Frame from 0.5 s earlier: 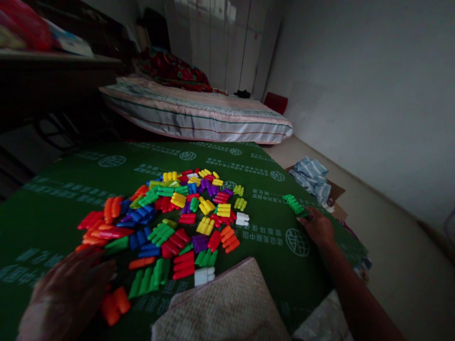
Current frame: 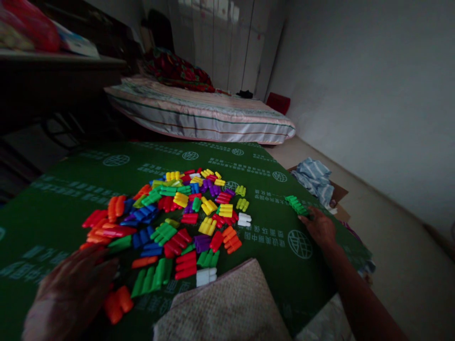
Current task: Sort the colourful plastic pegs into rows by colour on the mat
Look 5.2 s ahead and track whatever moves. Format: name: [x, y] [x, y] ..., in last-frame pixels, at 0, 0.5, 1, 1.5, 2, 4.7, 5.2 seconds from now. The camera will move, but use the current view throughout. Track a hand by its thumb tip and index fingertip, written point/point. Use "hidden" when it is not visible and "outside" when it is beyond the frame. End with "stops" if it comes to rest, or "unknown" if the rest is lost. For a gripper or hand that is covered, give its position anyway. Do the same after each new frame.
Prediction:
green three-prong peg block: [208, 258] [208, 258] [208, 258] [208, 258] [209, 263] [312, 221] [309, 220]
right hand: [301, 215]/[307, 209] [305, 220]/[310, 212] [227, 237]/[219, 234] [226, 228]/[221, 228] [214, 269]/[213, 268] [308, 220]/[308, 214] [308, 222]/[311, 219]

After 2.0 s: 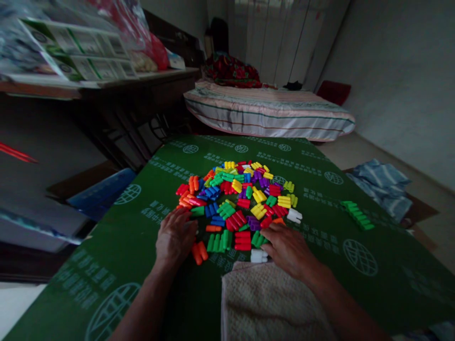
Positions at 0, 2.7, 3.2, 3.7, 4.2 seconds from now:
green three-prong peg block: [259, 239] [376, 229] [370, 228] hidden hidden
bright green peg block: [227, 176] [227, 176] [227, 176] [227, 176] [217, 175]
right hand: [265, 245]/[263, 244] [369, 228]/[369, 221] [366, 230]/[370, 227] [320, 217]/[323, 211] [219, 194]/[216, 179]

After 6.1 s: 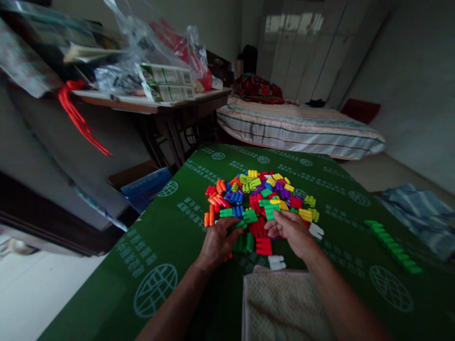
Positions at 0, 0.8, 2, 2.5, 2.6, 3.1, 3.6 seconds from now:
bright green peg block: [272, 211] [260, 253] hidden [372, 217] stops
left hand: [241, 229]/[241, 223] [260, 248]/[261, 248] unknown
right hand: [273, 211]/[271, 221] [262, 254]/[259, 252] unknown

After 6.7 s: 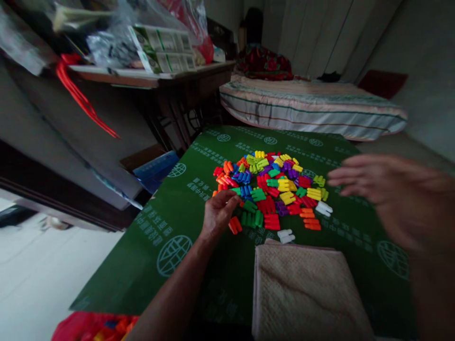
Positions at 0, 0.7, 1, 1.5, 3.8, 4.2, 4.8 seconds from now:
green two-prong peg block: [258, 219] [258, 219] [260, 221] [268, 211] stops

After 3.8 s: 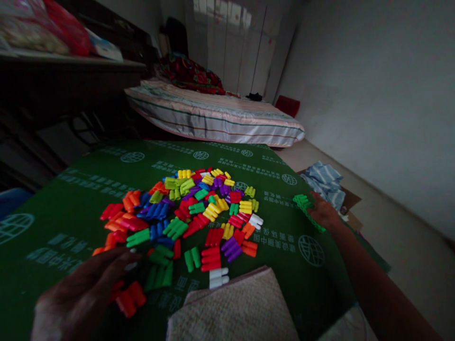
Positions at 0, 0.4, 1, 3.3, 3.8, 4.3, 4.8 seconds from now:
small green peg block: [234, 209] [234, 209] [234, 210] [313, 210] hidden hidden hidden
right hand: [310, 209]/[312, 194] [309, 208]/[313, 193] [235, 216]/[232, 215] [313, 214]/[317, 204] unknown

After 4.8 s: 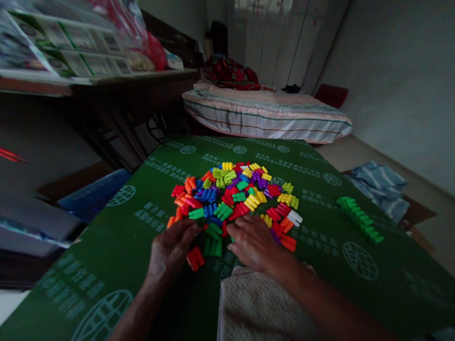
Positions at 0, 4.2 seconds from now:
right hand: [231, 244]/[231, 240] [366, 220]/[363, 225]

